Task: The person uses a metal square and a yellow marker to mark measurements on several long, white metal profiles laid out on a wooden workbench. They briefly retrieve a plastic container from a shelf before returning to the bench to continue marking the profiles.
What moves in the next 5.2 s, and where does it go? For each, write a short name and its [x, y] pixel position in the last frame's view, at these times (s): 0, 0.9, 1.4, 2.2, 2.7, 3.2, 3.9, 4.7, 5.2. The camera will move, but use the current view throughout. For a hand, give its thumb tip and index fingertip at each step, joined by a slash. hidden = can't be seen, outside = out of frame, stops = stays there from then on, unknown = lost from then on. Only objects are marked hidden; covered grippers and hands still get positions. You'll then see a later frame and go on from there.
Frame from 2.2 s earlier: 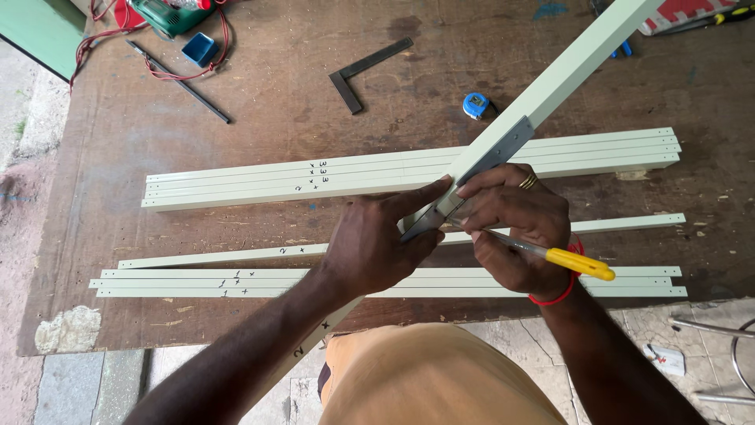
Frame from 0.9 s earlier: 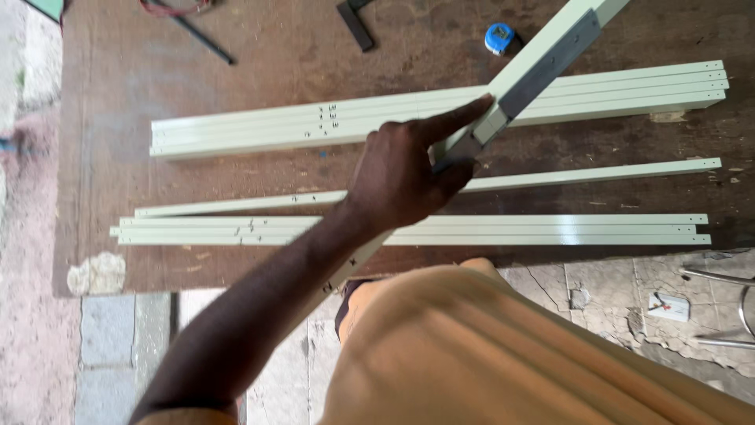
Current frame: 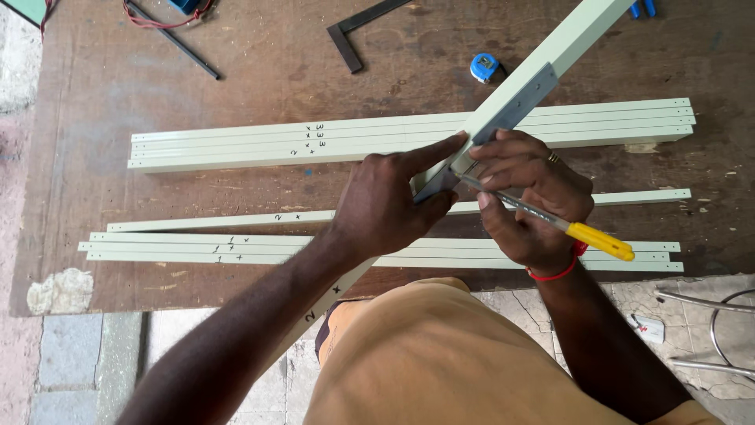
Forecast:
yellow marker pen: [549, 218] [562, 203] [548, 220] [570, 221] [572, 191] [565, 202] [558, 202] [573, 190] [571, 203]
grey slotted metal template: [472, 148] [478, 154] [470, 151] [465, 166] [462, 168] [461, 169] [455, 181] [458, 190] [459, 192]
white metal profile marked 2: hidden hidden hidden [474, 195] hidden hidden [444, 203] [462, 242] [467, 239]
left hand: [446, 198]/[464, 132] [456, 209]/[467, 141] [447, 204]/[454, 140] [430, 183]/[459, 162] [431, 184]/[457, 163] [432, 186]/[457, 163] [429, 195]/[452, 176] [425, 200]/[458, 188] [431, 203]/[459, 189]
right hand: [486, 184]/[491, 180] [503, 165]/[508, 168] [502, 180]/[505, 181] [507, 170]/[506, 171] [519, 158]/[519, 155] [506, 182]/[502, 183] [495, 181]/[490, 181] [499, 165]/[496, 170] [519, 177]/[517, 175]

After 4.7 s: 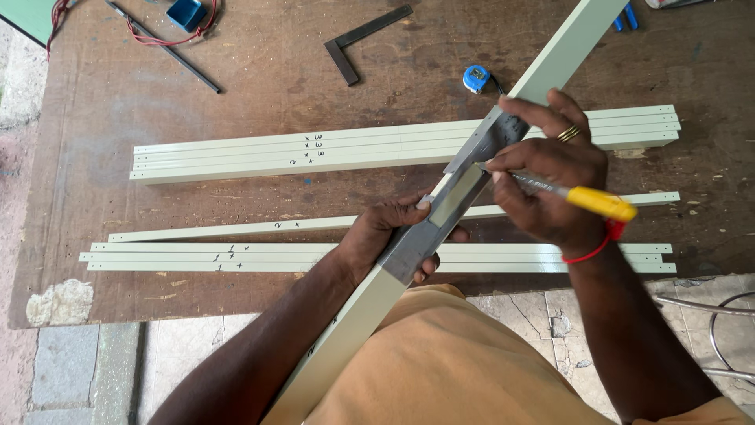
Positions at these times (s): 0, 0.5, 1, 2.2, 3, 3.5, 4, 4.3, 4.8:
yellow marker pen: [560, 191] [560, 204] [586, 222] [456, 209] [506, 224] [480, 203] [476, 203] [460, 175] [463, 203]
grey slotted metal template: [453, 194] [454, 196] [447, 189] [358, 194] [462, 190] [433, 179] [430, 185] [419, 166] [420, 198]
white metal profile marked 2: [444, 204] [445, 207] [438, 199] [401, 206] [392, 207] stops
white metal profile marked 2: [403, 158] [403, 158] [403, 158] [403, 158] [403, 158] [403, 158] [403, 165] [391, 152] [405, 206]
left hand: [422, 205]/[453, 193] [427, 207]/[455, 194] [434, 233]/[443, 188] [333, 220]/[335, 206] [327, 159]/[333, 136] [325, 162]/[328, 146] [327, 173]/[328, 159] [352, 163]/[342, 152] [383, 242]/[411, 185]
right hand: [491, 169]/[488, 174] [511, 180]/[509, 178] [515, 167]/[498, 151] [434, 219]/[433, 186] [480, 207]/[486, 182] [451, 197]/[455, 172] [448, 198]/[451, 174] [441, 175]/[438, 152] [438, 205]/[427, 180]

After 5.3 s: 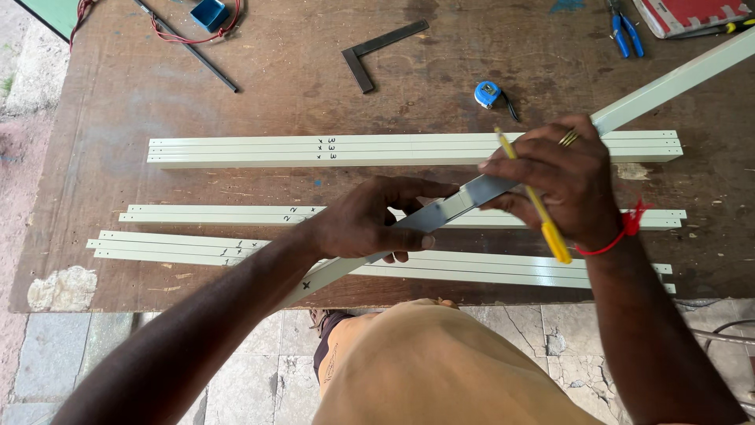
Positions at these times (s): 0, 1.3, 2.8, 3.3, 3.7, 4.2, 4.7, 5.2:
yellow marker pen: [533, 196] [530, 233] [524, 233] [518, 234] [535, 229] [528, 238] [534, 236] [559, 213]
grey slotted metal template: [460, 202] [458, 185] [462, 174] [460, 175] [461, 177] [465, 175] [459, 183] [459, 183]
white metal profile marked 2: [446, 209] [445, 191] [449, 182] [448, 184] [449, 185] [453, 186] [448, 193] [448, 193]
left hand: [434, 246]/[457, 187] [439, 238]/[440, 181] [441, 229]/[442, 171] [441, 229]/[441, 172] [444, 227]/[442, 173] [427, 200]/[453, 190] stops
right hand: [479, 206]/[488, 167] [492, 203]/[491, 187] [469, 208]/[469, 204] [471, 213]/[469, 209] [479, 209]/[476, 206] [473, 221]/[467, 221] [493, 216]/[489, 213] [507, 184]/[503, 179]

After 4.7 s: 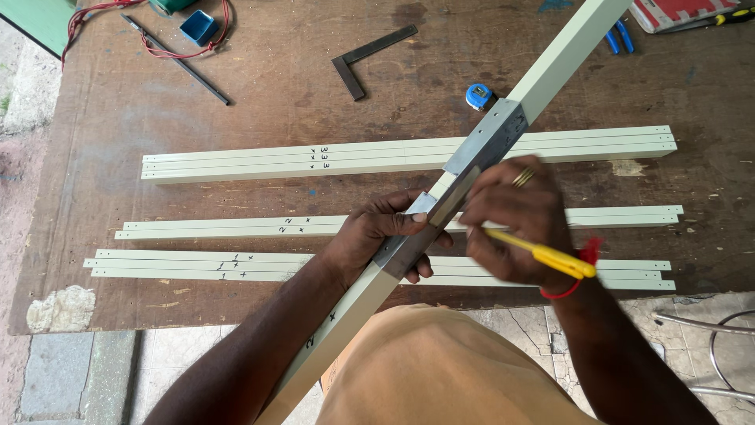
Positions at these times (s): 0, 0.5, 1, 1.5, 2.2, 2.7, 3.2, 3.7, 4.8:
yellow marker pen: [525, 246] [549, 221] [539, 230] [560, 225] [538, 253] [572, 230] [518, 282] [539, 199] [463, 221]
grey slotted metal template: [449, 192] [449, 193] [453, 196] [461, 201] [464, 204] [461, 205] [454, 196] [428, 217] [304, 218]
white metal profile marked 2: [440, 202] [439, 202] [446, 205] [457, 211] [462, 215] [456, 217] [446, 207] [411, 219] [404, 209]
left hand: [419, 215]/[442, 202] [418, 214]/[441, 201] [418, 217]/[446, 204] [425, 219]/[453, 209] [429, 220]/[457, 207] [427, 225]/[457, 215] [423, 223]/[446, 204] [369, 246]/[393, 211] [288, 252]/[276, 243]
right hand: [483, 226]/[479, 224] [495, 193]/[491, 189] [496, 195]/[494, 186] [503, 194]/[501, 192] [478, 248]/[472, 254] [505, 194]/[498, 195] [469, 242]/[464, 245] [505, 182]/[508, 166] [446, 237]/[438, 203]

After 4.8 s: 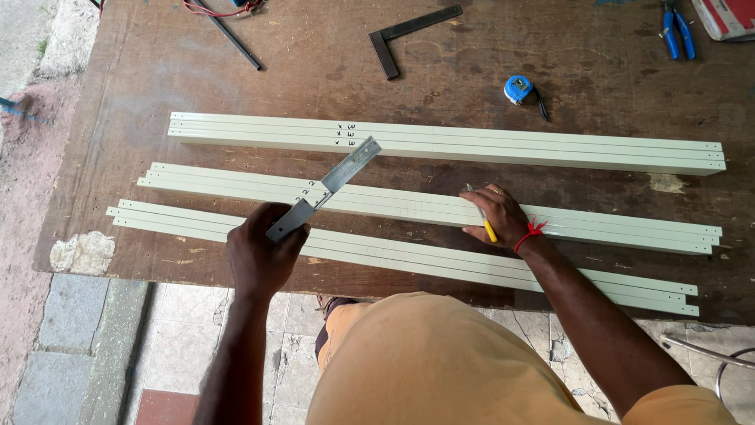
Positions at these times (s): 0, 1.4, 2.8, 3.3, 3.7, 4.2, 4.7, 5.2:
yellow marker pen: [483, 215] [554, 270] [539, 203] [543, 200] [539, 215] [642, 234] [557, 247] [560, 251]
grey slotted metal template: [323, 191] [532, 207] [481, 179] [482, 177] [475, 196] [489, 187] [497, 182] [496, 184]
white metal profile marked 2: [425, 195] [397, 204] stops
white metal profile marked 3: [436, 149] [428, 147] [444, 173] [441, 172] [451, 196] [475, 185] [487, 182] [486, 187]
left hand: [304, 224]/[293, 214] [346, 145]/[353, 135] [357, 171]/[329, 164] [354, 171]/[325, 164] [411, 216]/[398, 210] [450, 205]/[445, 216] [460, 204]/[453, 213] [457, 206]/[452, 215]
right hand: [463, 229]/[460, 193] [530, 241]/[544, 221] [498, 191]/[517, 162] [502, 188]/[521, 158] [511, 186]/[511, 177] [558, 203]/[546, 172] [517, 190]/[523, 192] [520, 200]/[523, 200]

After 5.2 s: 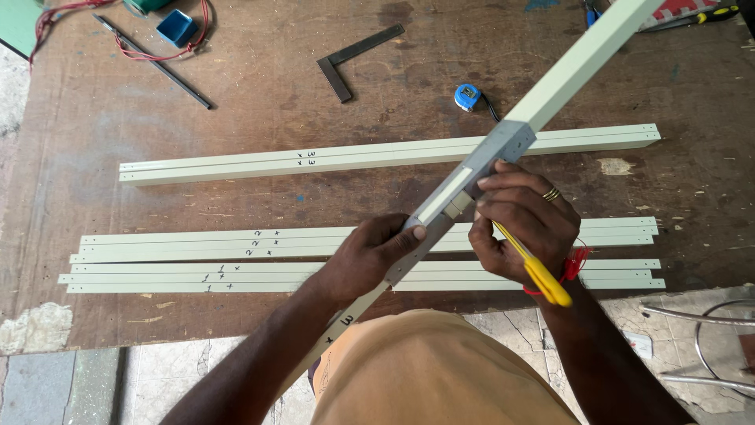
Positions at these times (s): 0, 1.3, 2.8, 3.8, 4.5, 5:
yellow marker pen: [525, 256] [507, 264] [539, 253] [588, 220] [471, 202] [447, 224]
grey slotted metal template: [457, 198] [456, 213] [457, 222] [452, 217] [309, 165] [306, 188]
white metal profile marked 3: [445, 205] [442, 218] [444, 223] [442, 223] [376, 200] [374, 221]
left hand: [422, 225]/[421, 232] [433, 258]/[404, 222] [436, 259]/[409, 226] [430, 259]/[409, 227] [303, 226]/[273, 200] [332, 238]/[309, 224]
right hand: [481, 211]/[483, 211] [455, 250]/[449, 241] [485, 229]/[480, 222] [540, 187]/[525, 176] [442, 198]/[449, 184] [416, 220]/[417, 206]

